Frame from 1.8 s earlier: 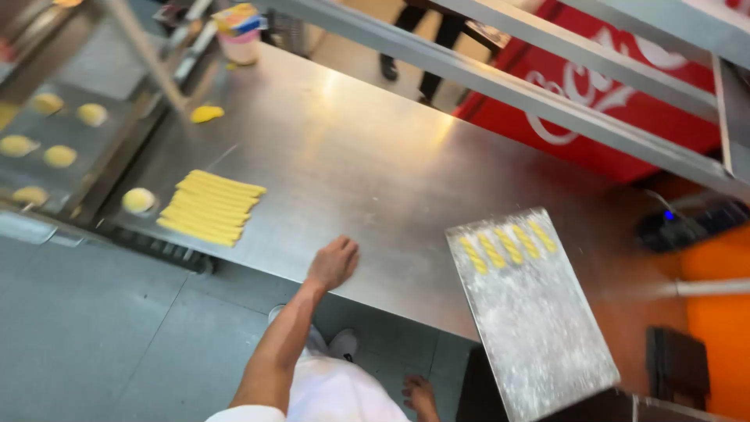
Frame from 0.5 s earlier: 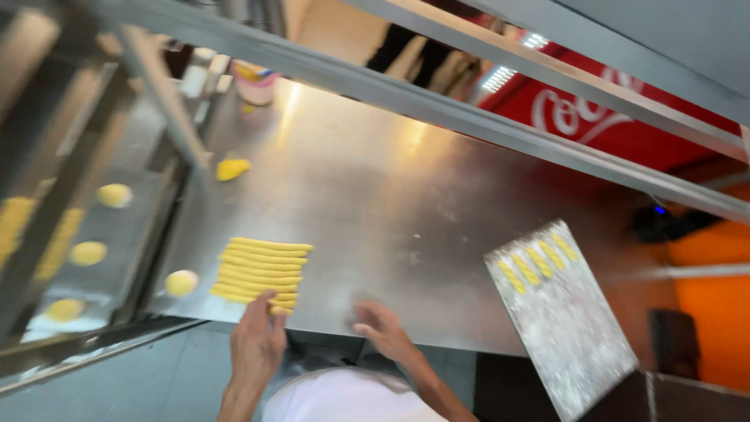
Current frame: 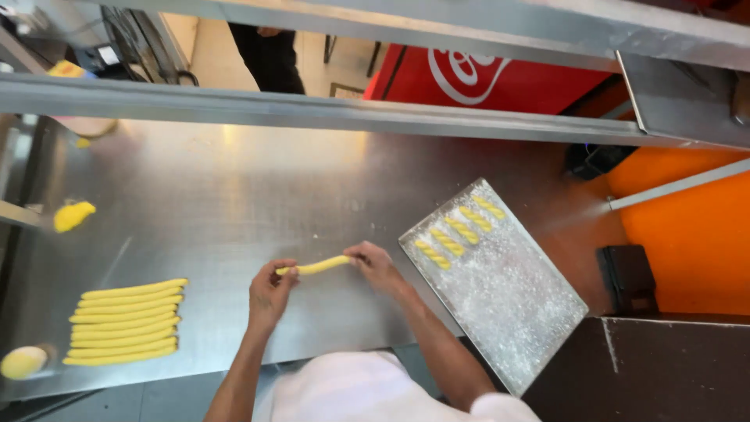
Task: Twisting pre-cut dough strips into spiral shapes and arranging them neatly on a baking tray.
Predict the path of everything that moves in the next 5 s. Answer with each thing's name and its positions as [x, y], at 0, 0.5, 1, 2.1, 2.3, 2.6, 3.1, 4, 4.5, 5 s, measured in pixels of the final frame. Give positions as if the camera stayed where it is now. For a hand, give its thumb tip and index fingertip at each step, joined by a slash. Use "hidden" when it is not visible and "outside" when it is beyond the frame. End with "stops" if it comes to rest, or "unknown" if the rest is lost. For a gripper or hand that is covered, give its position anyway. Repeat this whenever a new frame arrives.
yellow dough strip: [315, 266] [312, 262] [309, 321] [304, 232] [301, 256] [301, 252] [299, 272] [320, 315] [319, 322] [299, 326]
left hand: [294, 270]/[293, 263] [296, 270]/[294, 262] [264, 328]/[269, 316] [260, 253]/[263, 246] [256, 269]/[259, 259] [254, 265]/[256, 259] [250, 286]/[250, 279] [323, 373]/[331, 370] [327, 353]/[334, 356] [299, 320]/[299, 320]
right hand: [350, 259]/[346, 254] [313, 216]/[318, 199] [330, 347]/[347, 326] [299, 192]/[305, 170] [319, 243]/[325, 218] [300, 181]/[305, 172] [327, 248]/[347, 230] [373, 334]/[363, 327] [335, 350]/[338, 330] [295, 342]/[317, 318]

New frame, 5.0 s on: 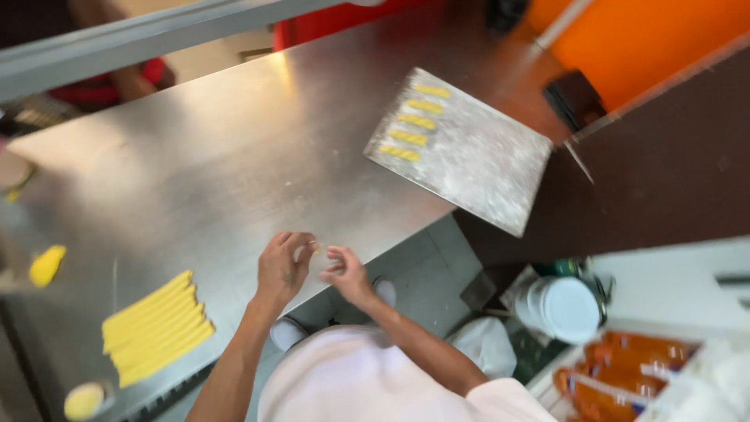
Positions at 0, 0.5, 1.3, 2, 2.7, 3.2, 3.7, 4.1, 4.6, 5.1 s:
yellow dough strip: [315, 250] [326, 239] [326, 225] [304, 242] [304, 245] [300, 243] [295, 245] [292, 247] [297, 247] [300, 249]
left hand: [313, 245]/[313, 244] [307, 224]/[302, 221] [303, 233]/[305, 237] [284, 249]/[282, 252] [278, 253]/[274, 263] [257, 260]/[261, 259] [274, 277]/[270, 254] [282, 275]/[269, 250] [262, 272]/[253, 249] [284, 268]/[275, 252]
right hand: [321, 274]/[329, 249] [330, 251]/[327, 238] [352, 225]/[351, 207] [329, 240]/[315, 233] [357, 241]/[350, 235] [347, 235]/[347, 233] [336, 228]/[337, 227] [333, 242]/[335, 238] [330, 242]/[329, 232] [321, 244]/[306, 232]

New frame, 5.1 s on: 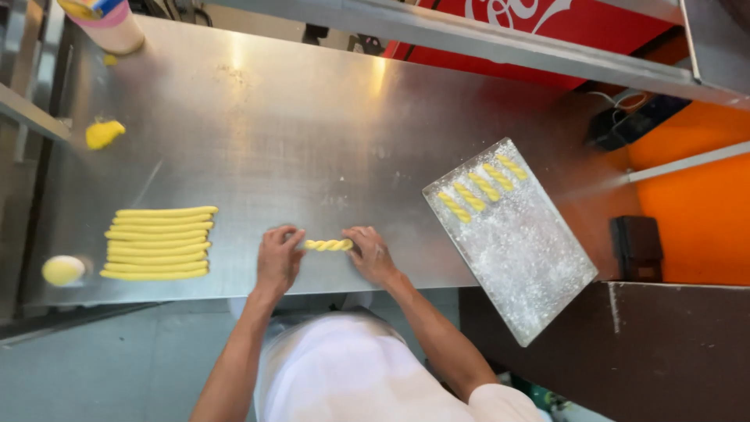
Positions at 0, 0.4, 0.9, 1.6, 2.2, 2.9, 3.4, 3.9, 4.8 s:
yellow dough strip: [327, 245] [340, 238] [332, 227] [343, 228] [348, 236] [349, 237] [478, 254] stops
left hand: [302, 253]/[303, 235] [312, 242]/[318, 236] [314, 233]/[314, 226] [326, 250]/[336, 222] [325, 232]/[333, 218] [334, 241]/[340, 226] [480, 247]/[484, 242] [490, 242]/[494, 238] [485, 238]/[490, 233]
right hand: [348, 252]/[342, 233] [358, 246]/[355, 233] [344, 220]/[351, 193] [352, 255]/[354, 220] [370, 245]/[375, 231] [362, 249]/[368, 232] [496, 266]/[501, 256] [503, 261]/[509, 253] [510, 266]/[514, 255]

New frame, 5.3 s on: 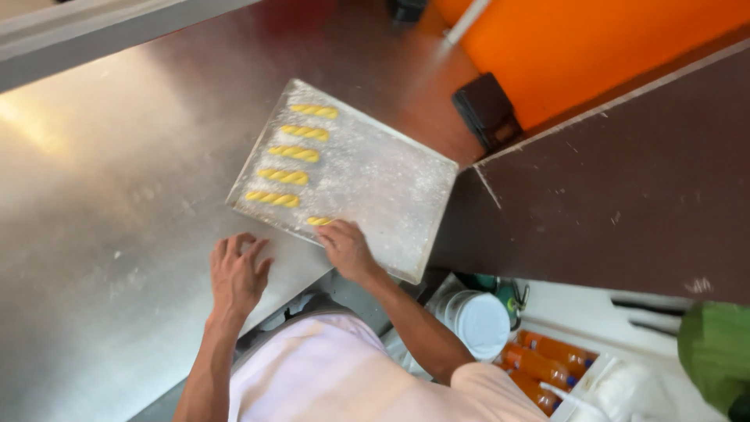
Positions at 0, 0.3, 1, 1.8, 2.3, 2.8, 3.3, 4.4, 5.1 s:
yellow dough strip: outside outside outside [59, 302] [81, 305] [116, 362] [59, 284] [80, 295] [116, 348]
left hand: [266, 262]/[265, 244] [166, 377]/[154, 370] outside [64, 310]/[58, 302] [97, 310]/[91, 302] [99, 376]/[104, 365] [33, 320]/[29, 302] [28, 347]/[39, 332] [78, 408]/[76, 402]
right hand: [319, 236]/[315, 231] [189, 333]/[182, 334] outside [133, 262]/[102, 264] [66, 250]/[66, 223] [205, 334]/[191, 314] [142, 233]/[126, 235] [108, 219]/[103, 189] [217, 324]/[214, 309]

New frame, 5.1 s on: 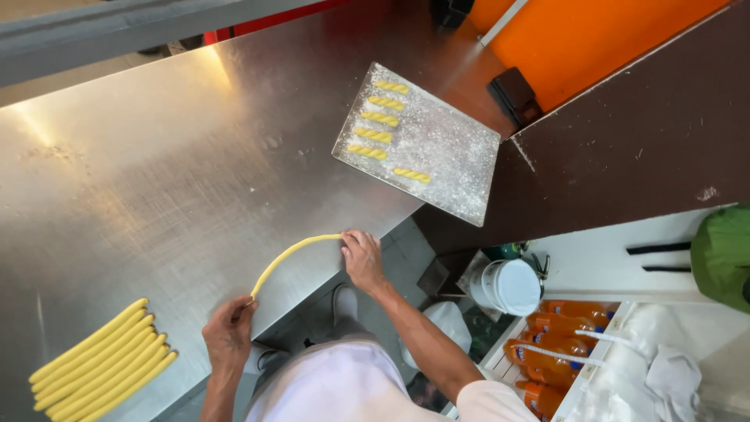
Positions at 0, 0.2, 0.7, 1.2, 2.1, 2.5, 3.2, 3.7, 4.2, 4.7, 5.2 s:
yellow dough strip: [291, 249] [297, 247] [304, 252] [292, 256] [327, 256] [273, 263] [287, 254] [281, 245] [274, 248] stops
left hand: [252, 305]/[250, 300] [279, 304]/[284, 298] [328, 285]/[332, 275] [329, 285]/[327, 288] [323, 250]/[323, 250] [251, 260]/[248, 267] [259, 262]/[261, 271] [260, 257]/[260, 262] [243, 258]/[246, 265] [238, 259]/[241, 272] [247, 281]/[246, 262]
right hand: [344, 248]/[341, 236] [352, 238]/[343, 235] [337, 276]/[330, 263] [311, 257]/[310, 257] [333, 283]/[336, 253] [280, 274]/[288, 244] [312, 247]/[297, 236] [303, 235]/[288, 225] [320, 233]/[313, 226] [323, 225]/[320, 226] [316, 225]/[313, 225]

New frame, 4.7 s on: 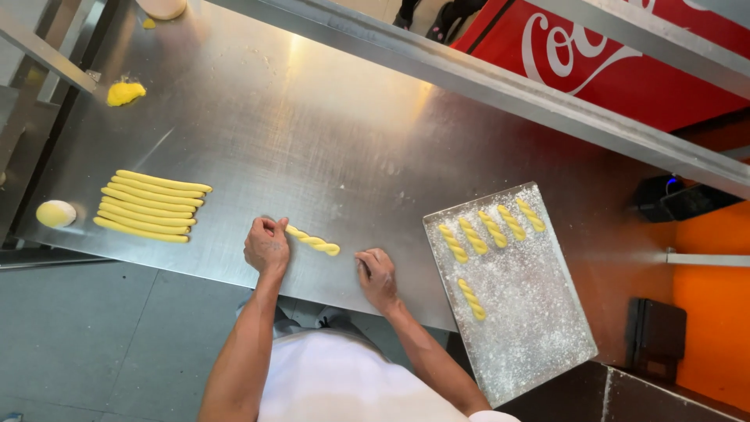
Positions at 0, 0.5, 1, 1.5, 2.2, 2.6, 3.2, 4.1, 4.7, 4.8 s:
yellow dough strip: [312, 240] [310, 241] [307, 237] [308, 239] [308, 242] [302, 230] [316, 237] [314, 248] [318, 268] [321, 267]
left hand: [284, 221]/[276, 231] [272, 240]/[286, 228] [283, 249]/[288, 219] [278, 244]/[288, 218] [283, 243]/[287, 238] [279, 233]/[280, 230] [292, 257]/[299, 228] [290, 242]/[301, 233] [297, 263]/[310, 251] [304, 261]/[313, 256]
right hand: [360, 259]/[356, 258] [355, 254]/[353, 251] [348, 250]/[350, 245] [332, 260]/[338, 243] [307, 264]/[322, 239] [316, 218]/[326, 195] [327, 258]/[331, 225] [323, 271]/[336, 250] [326, 295]/[341, 272] [329, 284]/[335, 268]

